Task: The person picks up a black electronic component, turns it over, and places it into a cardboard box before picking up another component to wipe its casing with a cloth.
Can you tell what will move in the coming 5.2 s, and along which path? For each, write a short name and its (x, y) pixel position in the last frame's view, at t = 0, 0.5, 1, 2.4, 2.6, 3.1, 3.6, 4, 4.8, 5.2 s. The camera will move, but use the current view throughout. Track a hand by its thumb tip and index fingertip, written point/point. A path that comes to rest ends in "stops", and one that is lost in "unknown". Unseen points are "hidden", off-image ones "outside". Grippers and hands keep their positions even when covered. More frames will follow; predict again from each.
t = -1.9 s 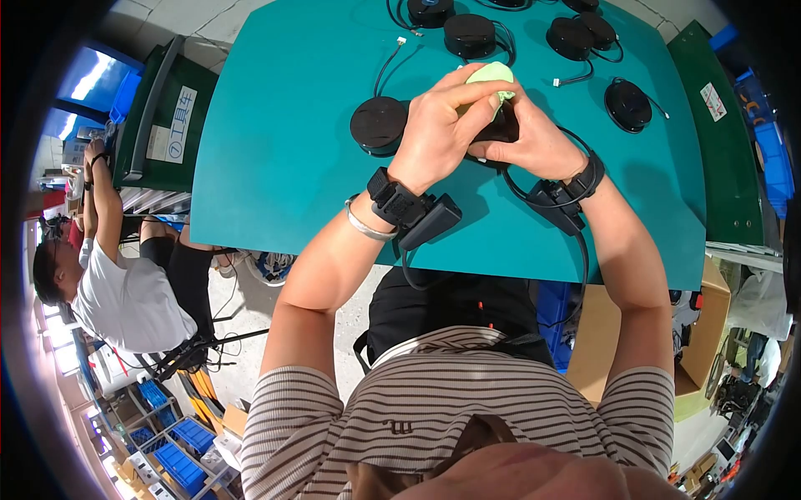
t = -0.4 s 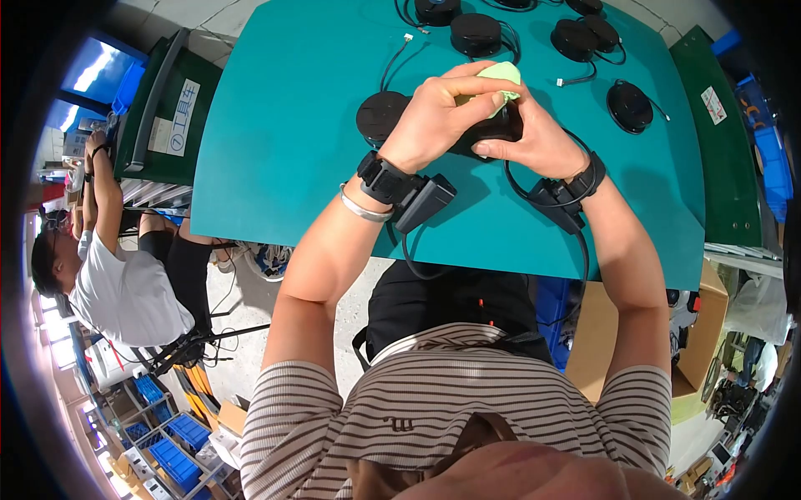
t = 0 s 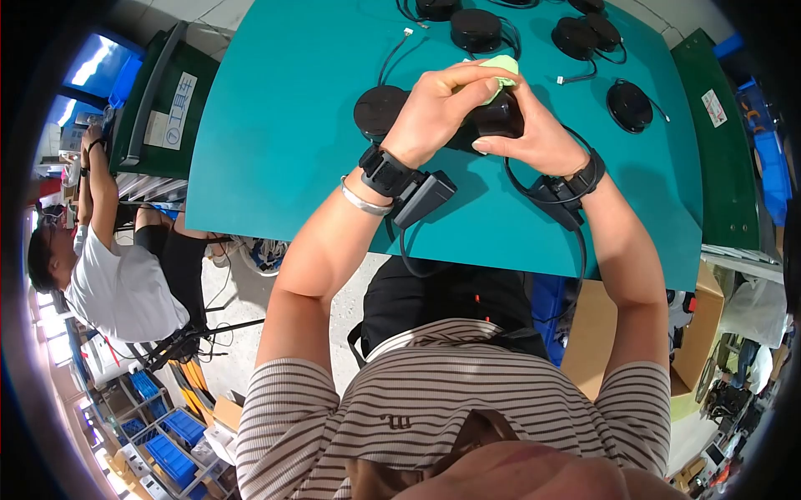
light green cloth: (502, 70) (503, 76) (501, 76) (482, 74) (495, 73) (482, 68) (493, 68) (496, 83) (496, 87) (488, 98)
left hand: (495, 87)/(511, 78) (498, 87)/(517, 78) (503, 94)/(521, 87) (482, 73)/(485, 51) (492, 87)/(484, 71) (480, 68)/(479, 71) (495, 89)/(499, 80) (491, 83)/(497, 75) (496, 91)/(497, 84) (493, 88)/(497, 76)
right hand: (476, 147)/(482, 71) (480, 145)/(485, 71) (478, 141)/(479, 80) (481, 122)/(487, 67) (484, 122)/(487, 68) (480, 132)/(483, 72) stops

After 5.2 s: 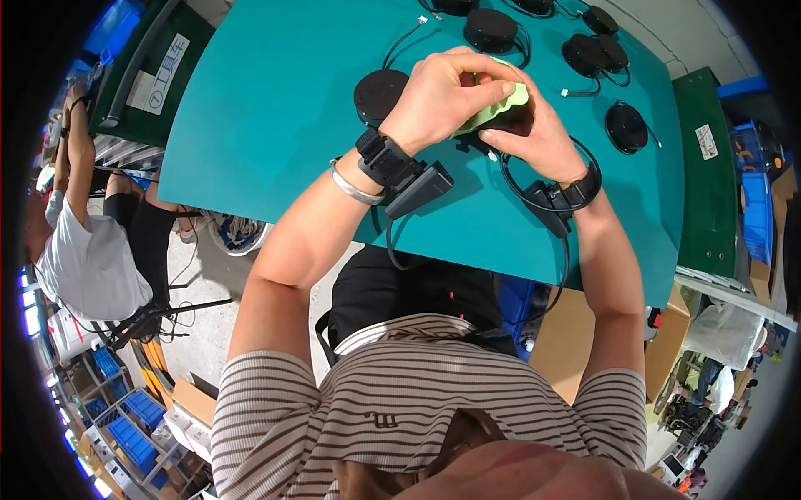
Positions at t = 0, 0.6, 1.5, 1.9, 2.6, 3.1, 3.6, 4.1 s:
light green cloth: (499, 100) (495, 105) (489, 108) (484, 101) (478, 106) (492, 103) (484, 103) (483, 109)
left hand: (506, 91)/(512, 80) (507, 84)/(509, 80) (507, 84)/(509, 81) (494, 69)/(500, 68) (500, 68)/(505, 73) (508, 89)/(512, 78) (494, 71)/(495, 68) (497, 84)/(495, 75)
right hand: (486, 133)/(492, 64) (486, 135)/(493, 65) (487, 138)/(494, 66) (486, 138)/(493, 66) (504, 130)/(503, 63) (516, 106)/(503, 70) (520, 103)/(506, 67) (514, 108)/(507, 63)

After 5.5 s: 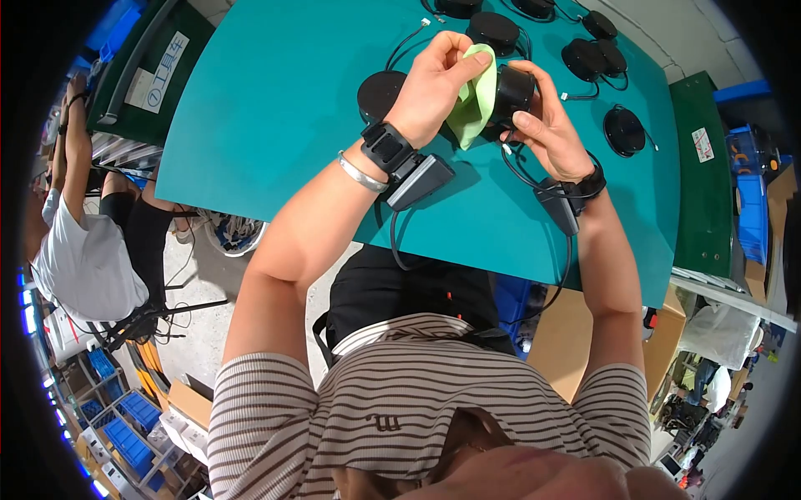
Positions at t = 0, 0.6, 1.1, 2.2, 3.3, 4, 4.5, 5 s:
light green cloth: (474, 96) (494, 110) (490, 102) (502, 77) (510, 82) (511, 89) (507, 90) (501, 96)
left hand: (485, 57)/(479, 58) (505, 82)/(499, 73) (508, 81)/(499, 69) (503, 82)/(498, 77) (509, 90)/(504, 83) (517, 84)/(503, 83) (510, 91)/(498, 89) (496, 98)/(485, 94)
right hand: (515, 114)/(512, 66) (513, 110)/(512, 62) (509, 105)/(511, 62) (508, 96)/(504, 62) (517, 103)/(509, 61) (532, 83)/(498, 78) (521, 86)/(490, 75) (513, 90)/(487, 78)

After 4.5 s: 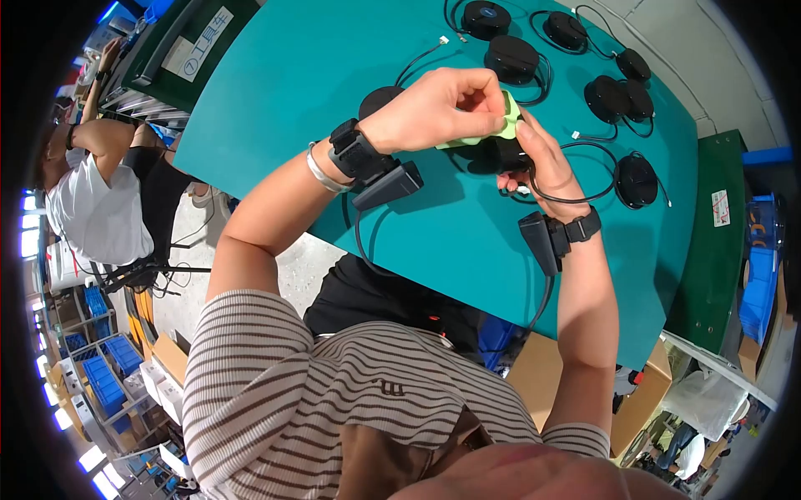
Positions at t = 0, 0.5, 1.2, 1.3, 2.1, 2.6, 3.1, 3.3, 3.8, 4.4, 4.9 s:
light green cloth: (502, 122) (495, 128) (494, 135) (492, 127) (494, 119) (483, 96) (495, 113) (487, 124) stops
left hand: (504, 124)/(493, 120) (489, 129)/(478, 124) (485, 132)/(475, 128) (484, 128)/(475, 125) (486, 126)/(477, 122) (479, 101)/(471, 95) (485, 120)/(481, 116) (489, 121)/(483, 116) (486, 120)/(478, 117) stops
right hand: (519, 120)/(495, 103) (511, 123)/(492, 106) (508, 125)/(490, 107) (508, 125)/(491, 108) (508, 127)/(494, 107) (508, 128)/(496, 104) (513, 127)/(501, 97) (510, 128)/(499, 97) stops

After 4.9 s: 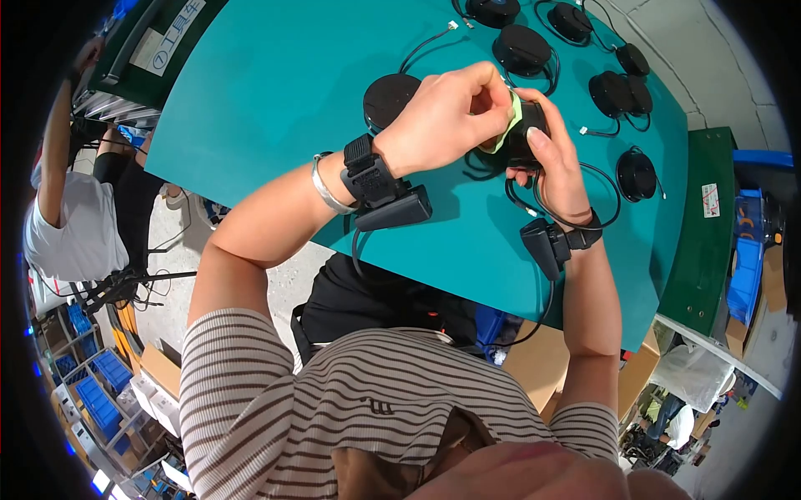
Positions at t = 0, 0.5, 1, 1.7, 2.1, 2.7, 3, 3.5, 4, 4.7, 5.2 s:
right hand: (529, 126)/(519, 95) (529, 128)/(518, 95) (531, 128)/(518, 97) (525, 133)/(519, 99) (513, 145)/(518, 99) (513, 146)/(519, 100) (516, 144)/(521, 99) (509, 151)/(517, 99) (506, 150)/(517, 97) (508, 149)/(520, 99) (505, 155)/(518, 101)

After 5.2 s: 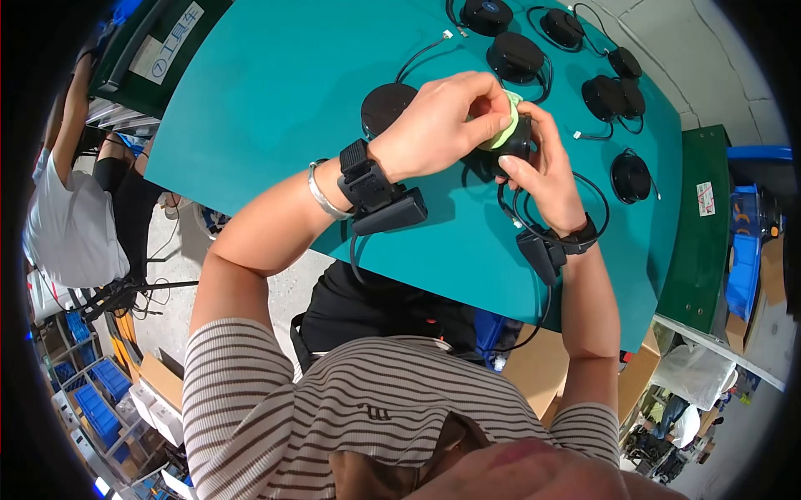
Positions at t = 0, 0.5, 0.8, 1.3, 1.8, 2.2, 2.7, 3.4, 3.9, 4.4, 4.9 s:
light green cloth: (508, 120) (509, 116) (510, 118) (500, 95) (510, 127) (507, 126) (510, 126) (506, 122) (512, 127) (514, 131) (504, 113)
left hand: (503, 124)/(497, 118) (506, 126)/(500, 119) (507, 132)/(500, 124) (488, 86)/(481, 86) (508, 124)/(507, 118) (510, 124)/(506, 119) (507, 115)/(504, 113) (506, 114)/(500, 113) (510, 122)/(506, 118) (512, 125)/(506, 122) (501, 105)/(498, 108)
right hand: (500, 160)/(512, 107) (504, 157)/(516, 105) (506, 155)/(517, 106) (507, 157)/(518, 105) (518, 149)/(522, 103) (518, 142)/(515, 106) (522, 142)/(516, 104) (521, 147)/(514, 107) (526, 146)/(518, 106) (527, 147)/(518, 106) (520, 160)/(519, 106)

